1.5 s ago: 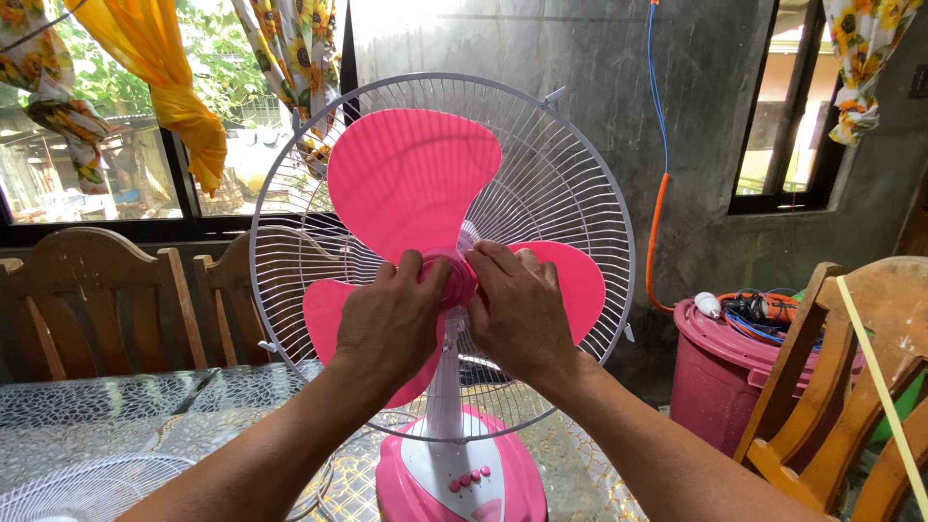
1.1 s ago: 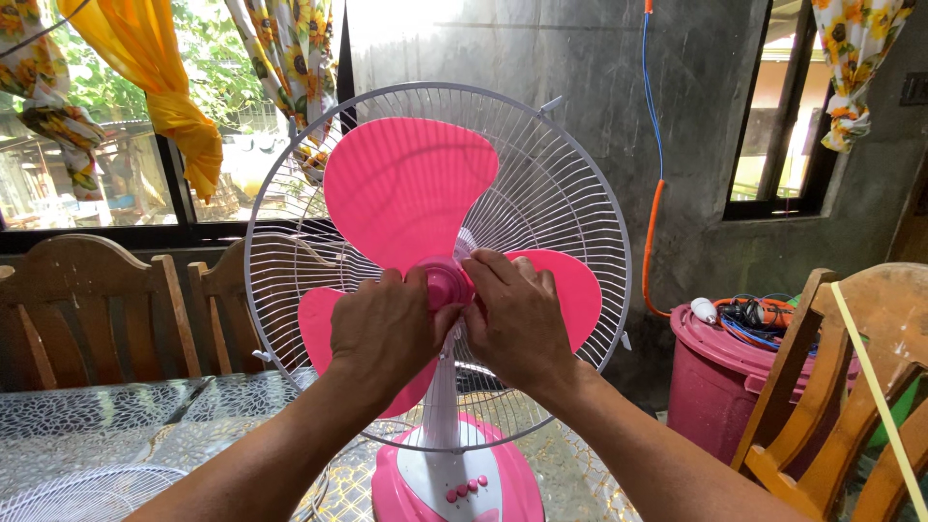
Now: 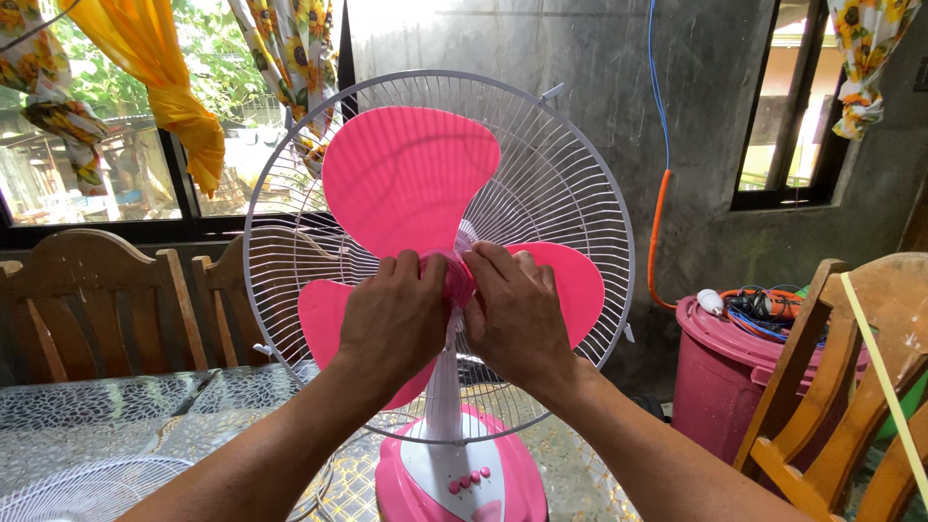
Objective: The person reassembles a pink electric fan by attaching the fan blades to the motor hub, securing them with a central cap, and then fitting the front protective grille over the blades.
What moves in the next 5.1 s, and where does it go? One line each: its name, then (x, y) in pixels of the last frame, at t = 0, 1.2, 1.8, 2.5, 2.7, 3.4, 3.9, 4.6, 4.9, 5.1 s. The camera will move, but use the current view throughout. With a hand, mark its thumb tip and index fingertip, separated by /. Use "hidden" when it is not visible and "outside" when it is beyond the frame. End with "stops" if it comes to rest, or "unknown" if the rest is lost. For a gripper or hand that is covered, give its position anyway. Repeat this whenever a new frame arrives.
pink blade cap: (447, 278) (444, 279) (439, 281) (436, 275) (442, 277) (432, 274) (437, 271) (439, 277) (438, 278) (423, 283)
left hand: (433, 299)/(428, 276) (449, 296)/(419, 279) (446, 283)/(425, 275) (446, 281)/(419, 271) (439, 296)/(429, 273) (441, 294)/(413, 278) (445, 296)/(431, 273) (427, 305)/(424, 289) (432, 305)/(434, 283) (417, 266)/(410, 213)
right hand: (473, 295)/(469, 254) (465, 296)/(456, 255) (470, 299)/(452, 257) (467, 299)/(452, 252) (457, 304)/(453, 245) (454, 300)/(446, 248) (452, 304)/(456, 246) (451, 306)/(452, 249) (452, 305)/(451, 247) (443, 314)/(446, 238)

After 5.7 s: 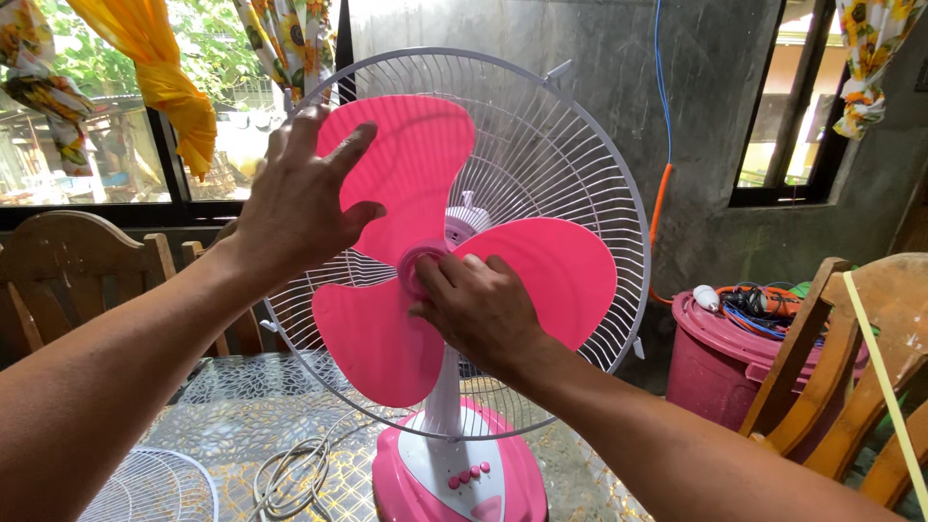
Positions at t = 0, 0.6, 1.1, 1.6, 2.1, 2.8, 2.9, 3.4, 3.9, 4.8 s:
pink three-blade fan propeller: (434, 265) (438, 259) (438, 259) (445, 258) (453, 257) (455, 263) (455, 261) (456, 259) (454, 264) (298, 383)
pink blade cap: (423, 276) (430, 269) (431, 270) (443, 272) (454, 268) (456, 274) (451, 269) (451, 268) (449, 272) (462, 277)
left hand: (385, 216)/(368, 123) (384, 229)/(345, 140) (385, 230)/(352, 140) (388, 212)/(287, 102) (386, 223)/(285, 138) (384, 241)/(302, 167) (383, 240)/(303, 167) (384, 239)/(289, 161) (381, 237)/(286, 152) (343, 262)/(265, 175)
right hand: (414, 317)/(428, 274) (422, 292)/(426, 273) (429, 297)/(423, 280) (423, 302)/(470, 259) (445, 292)/(466, 270) (437, 302)/(468, 262) (435, 290)/(458, 268) (438, 288)/(451, 275) (435, 292)/(448, 278) (408, 299)/(426, 264)

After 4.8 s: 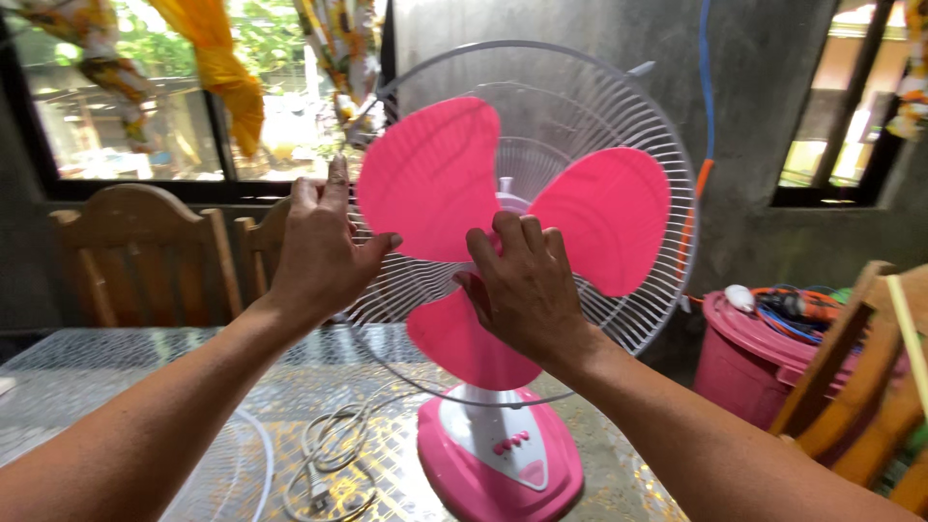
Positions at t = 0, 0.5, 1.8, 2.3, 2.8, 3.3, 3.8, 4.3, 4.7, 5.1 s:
white front grille with MYSTIC badge: (218, 471) (218, 471) (218, 471) (218, 471) (218, 471) (6, 480) (5, 477) (1, 480) outside outside
small blue cloth: hidden outside (107, 501) outside outside outside stops
left hand: (398, 240)/(332, 155) (260, 277)/(170, 194) (162, 515)/(127, 448) outside outside outside outside (68, 511)/outside (20, 486)/outside outside
right hand: (460, 277)/(479, 244) (328, 324)/(336, 277) (182, 504)/(204, 452) (184, 499)/(201, 445) (196, 514)/(217, 460) (223, 488)/(271, 445) (216, 520)/(222, 439) (212, 510)/(235, 424) (217, 508)/(237, 430) (224, 495)/(238, 423)

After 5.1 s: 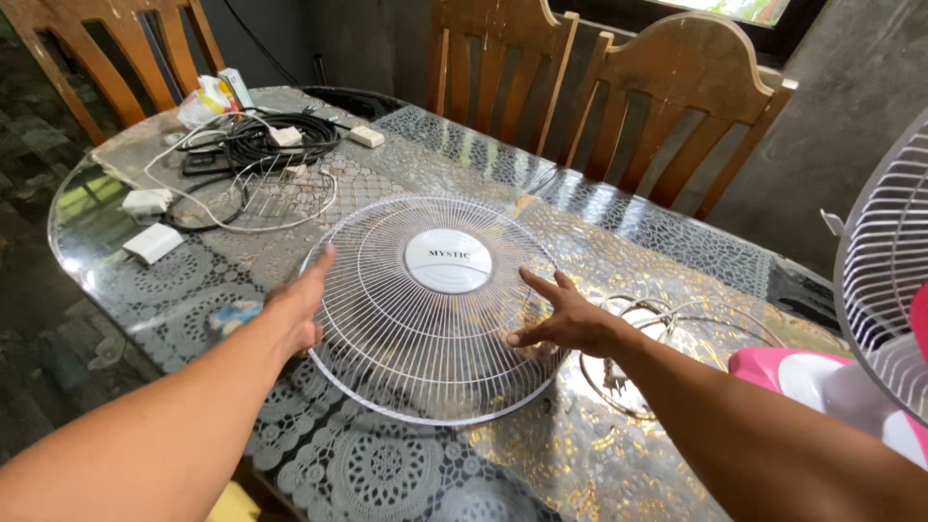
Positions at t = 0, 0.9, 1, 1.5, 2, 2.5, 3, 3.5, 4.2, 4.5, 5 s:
white front grille with MYSTIC badge: (442, 293) (466, 229) (502, 217) outside outside outside outside outside outside outside outside
left hand: (335, 250)/(328, 288) (203, 229)/(243, 298) (212, 213)/(263, 278) (401, 129)/(427, 226) (742, 27)/(692, 58) outside/(784, 36) outside/(799, 43) outside/(789, 60) outside/(786, 77) outside/(806, 72) outside
right hand: (511, 340)/(521, 272) (635, 221)/(716, 184) (694, 221)/(778, 173) outside outside outside outside outside outside outside outside

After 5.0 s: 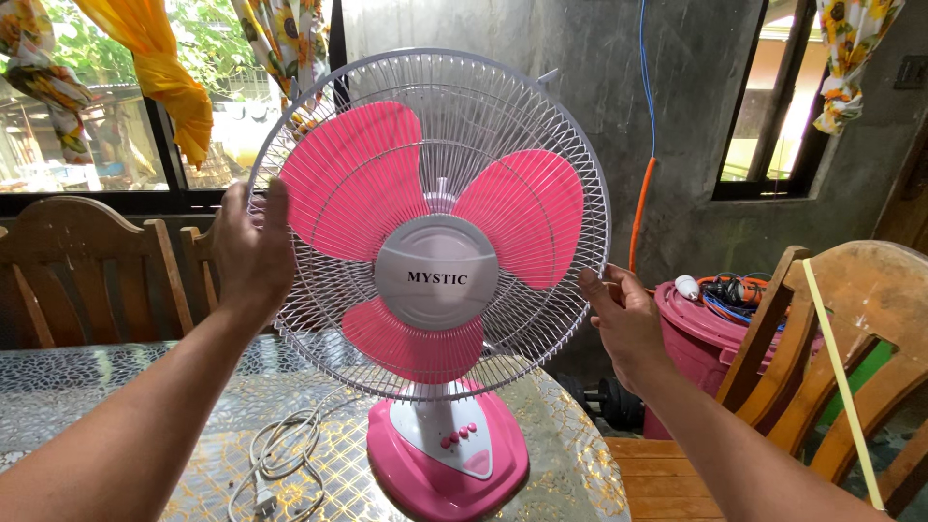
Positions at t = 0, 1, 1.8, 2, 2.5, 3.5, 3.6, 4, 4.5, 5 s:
white front grille with MYSTIC badge: (436, 264) (433, 267) stops
left hand: (276, 185)/(244, 185) (340, 141)/(292, 110) (521, 157)/(480, 51) (518, 157)/(474, 68) (525, 154)/(472, 66) (519, 152)/(470, 61) (520, 152)/(471, 63) (521, 152)/(472, 62) (525, 147)/(475, 61) (527, 146)/(476, 60)
right hand: (586, 274)/(591, 268) (558, 225)/(579, 245) (541, 207)/(565, 211) (543, 208)/(568, 208) (551, 207)/(573, 200) (587, 259)/(575, 302) (603, 258)/(576, 305) (601, 292)/(579, 303) (620, 282)/(535, 303) (631, 282)/(529, 295)

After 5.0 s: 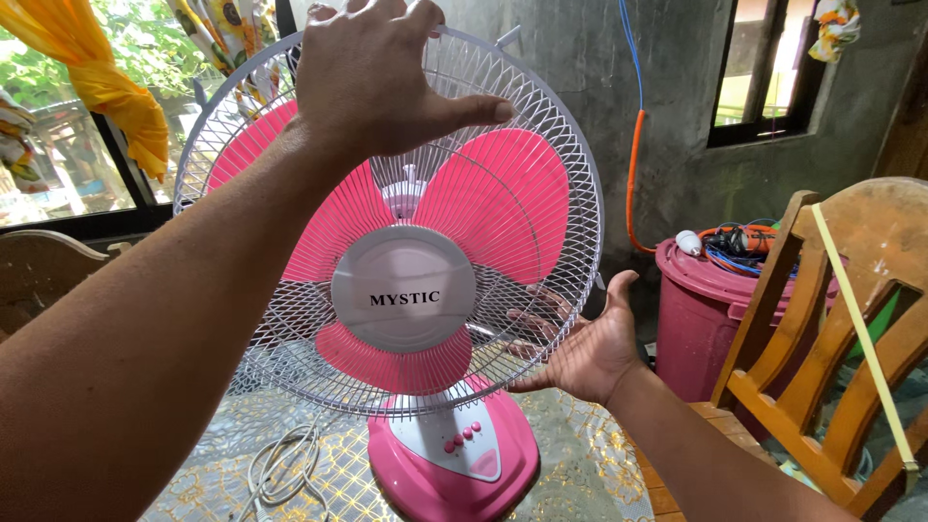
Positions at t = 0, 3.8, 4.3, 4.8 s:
right hand: (635, 266)/(523, 288) (610, 282)/(515, 295) (611, 281)/(519, 299) (615, 280)/(529, 307)

